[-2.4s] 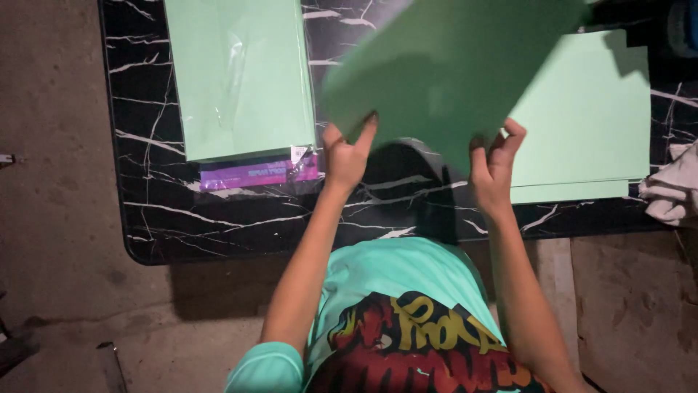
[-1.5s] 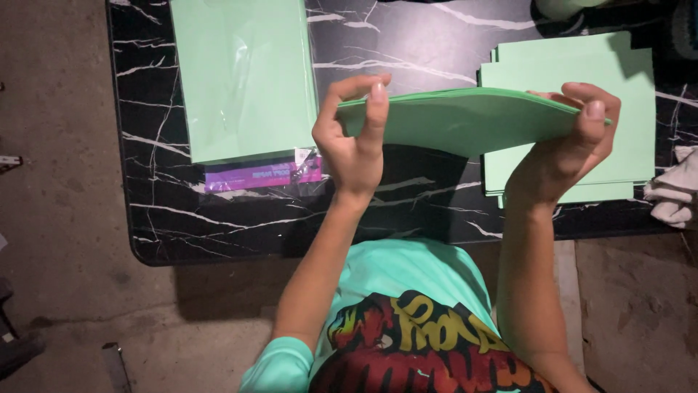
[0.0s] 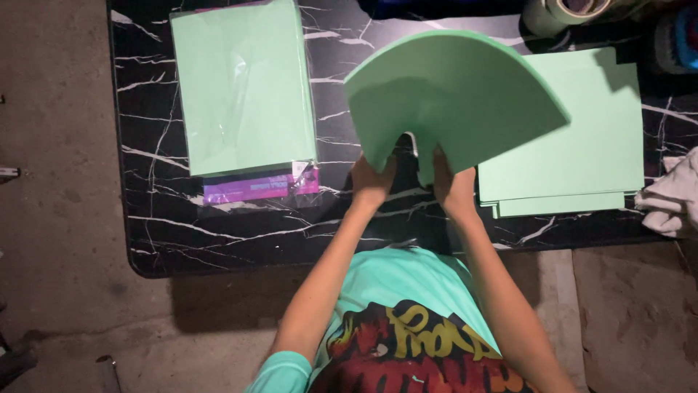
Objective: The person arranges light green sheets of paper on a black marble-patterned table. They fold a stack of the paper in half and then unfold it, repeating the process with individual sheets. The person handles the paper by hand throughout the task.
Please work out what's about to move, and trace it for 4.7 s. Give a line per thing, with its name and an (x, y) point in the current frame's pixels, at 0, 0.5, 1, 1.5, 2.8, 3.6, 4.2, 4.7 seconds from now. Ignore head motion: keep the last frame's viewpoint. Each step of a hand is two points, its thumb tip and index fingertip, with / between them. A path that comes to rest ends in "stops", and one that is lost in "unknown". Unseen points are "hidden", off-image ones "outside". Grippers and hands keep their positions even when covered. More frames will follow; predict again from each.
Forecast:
stack of light green paper: (447, 93) (441, 111) (431, 122) (431, 132) (426, 132) (408, 160) (414, 165) (407, 167)
left hand: (390, 156)/(383, 147) (381, 165)/(379, 158) (369, 155)/(352, 141) (367, 139)/(311, 96) (262, 129)/(250, 85) (365, 154)/(350, 118) (363, 161)/(360, 146) (358, 129)/(355, 125)
right hand: (437, 151)/(437, 152) (428, 166)/(428, 157) (437, 159)/(447, 145) (470, 153)/(486, 132) (527, 173)/(593, 146) (432, 168)/(442, 156) (442, 173)/(443, 160) (432, 169)/(459, 145)

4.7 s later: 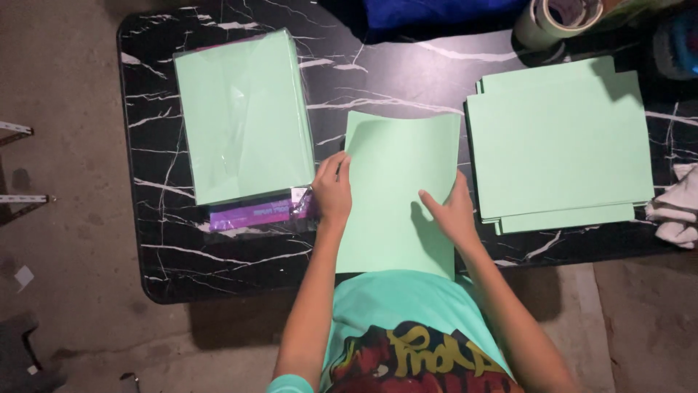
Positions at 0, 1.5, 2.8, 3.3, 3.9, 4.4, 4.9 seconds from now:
stack of light green paper: (397, 194) (390, 186) (385, 184) stops
left hand: (346, 161)/(344, 156) (351, 167)/(348, 165) (353, 146)/(341, 146) (345, 150)/(341, 143) (351, 152)/(342, 150) (345, 160)/(351, 142) (354, 153)/(344, 153)
right hand: (422, 195)/(450, 170) (387, 157)/(385, 150) (394, 168)/(386, 156) (389, 153)/(383, 144) (386, 164)/(381, 158) (371, 144)/(371, 139) (382, 160)/(379, 158)

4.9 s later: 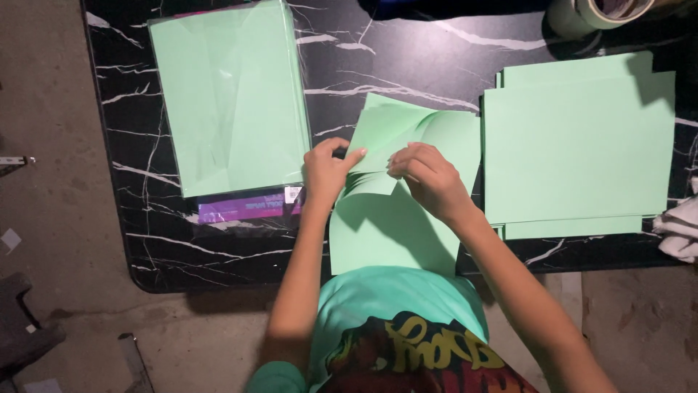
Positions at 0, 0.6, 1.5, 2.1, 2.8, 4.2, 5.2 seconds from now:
left hand: (364, 150)/(353, 146) (358, 157)/(361, 146) (356, 157)/(359, 149) (361, 157)/(361, 149) (353, 150)/(349, 148) (341, 152)/(339, 144) (347, 159)/(345, 151)
right hand: (398, 170)/(394, 171) (399, 152)/(388, 141) (409, 156)/(397, 153) (416, 158)/(401, 118) (416, 169)/(404, 155) (392, 163)/(378, 144) (400, 167)/(389, 156)

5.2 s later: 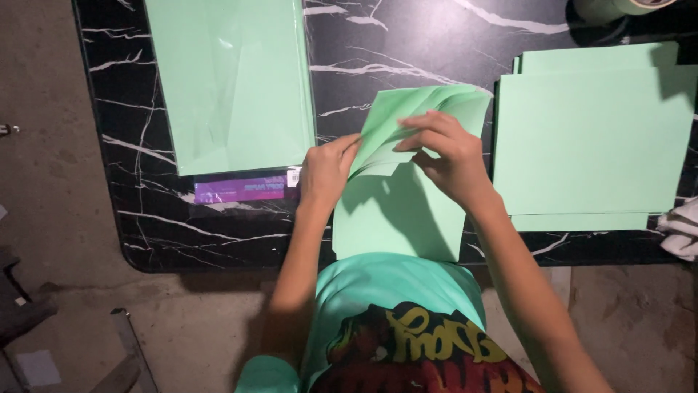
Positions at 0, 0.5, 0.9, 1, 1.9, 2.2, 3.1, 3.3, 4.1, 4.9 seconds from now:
left hand: (358, 146)/(355, 137) (364, 142)/(363, 135) (360, 142)/(357, 134) (359, 147)/(360, 135) (358, 144)/(355, 138) (362, 154)/(366, 139) (368, 146)/(366, 136) (363, 154)/(367, 137) (363, 148)/(363, 126) (364, 158)/(371, 134)
right hand: (414, 158)/(405, 146) (403, 153)/(398, 150) (408, 153)/(405, 139) (405, 145)/(401, 119) (411, 155)/(407, 132) (404, 149)/(397, 138) (413, 149)/(406, 117) (404, 144)/(393, 120) (418, 159)/(412, 121) (419, 149)/(408, 140)

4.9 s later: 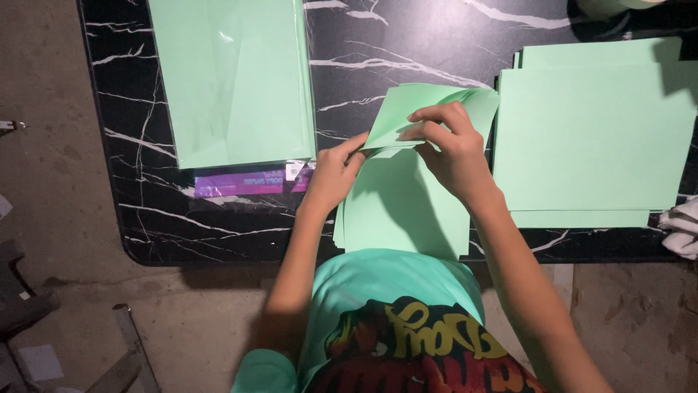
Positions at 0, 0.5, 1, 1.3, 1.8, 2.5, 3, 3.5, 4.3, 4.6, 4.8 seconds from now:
stack of light green paper: (409, 170) (410, 169) (413, 170) (412, 168) (408, 168) (407, 166) (410, 169) (411, 169) (409, 181) stops
left hand: (363, 154)/(370, 129) (373, 135)/(367, 132) (377, 153)/(382, 131) (382, 135)/(372, 125) (359, 146)/(365, 124) (377, 134)/(364, 129) (370, 145)/(378, 114) (373, 150)/(371, 127) (367, 159)/(369, 149) (359, 155)/(358, 147) (359, 157)/(355, 149)
right hand: (419, 144)/(408, 135) (423, 165)/(420, 157) (415, 148)/(410, 129) (424, 168)/(414, 154) (418, 160)/(408, 147) (424, 173)/(411, 168) (409, 148)/(394, 103) (404, 145)/(396, 104) (409, 148)/(408, 105) (420, 155)/(417, 111) (421, 156)/(416, 115)

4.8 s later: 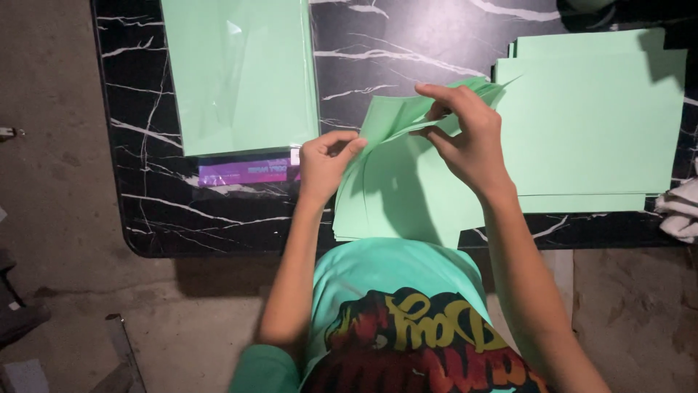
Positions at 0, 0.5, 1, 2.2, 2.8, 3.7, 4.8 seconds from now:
stack of light green paper: (412, 164) (413, 164) (428, 143) (457, 99) (469, 119) (448, 84) (483, 32)
left hand: (362, 142)/(358, 136) (365, 147)/(358, 142) (377, 148)/(369, 130) (392, 114)/(366, 94) (367, 92)/(361, 78) (379, 92)/(362, 63) (380, 119)/(386, 93)
right hand: (424, 131)/(419, 86) (422, 133)/(419, 88) (466, 117)/(594, 38) (493, 116)/(516, 93) (617, 126)/(584, 99) (507, 93)/(532, 72) (459, 108)/(460, 104)

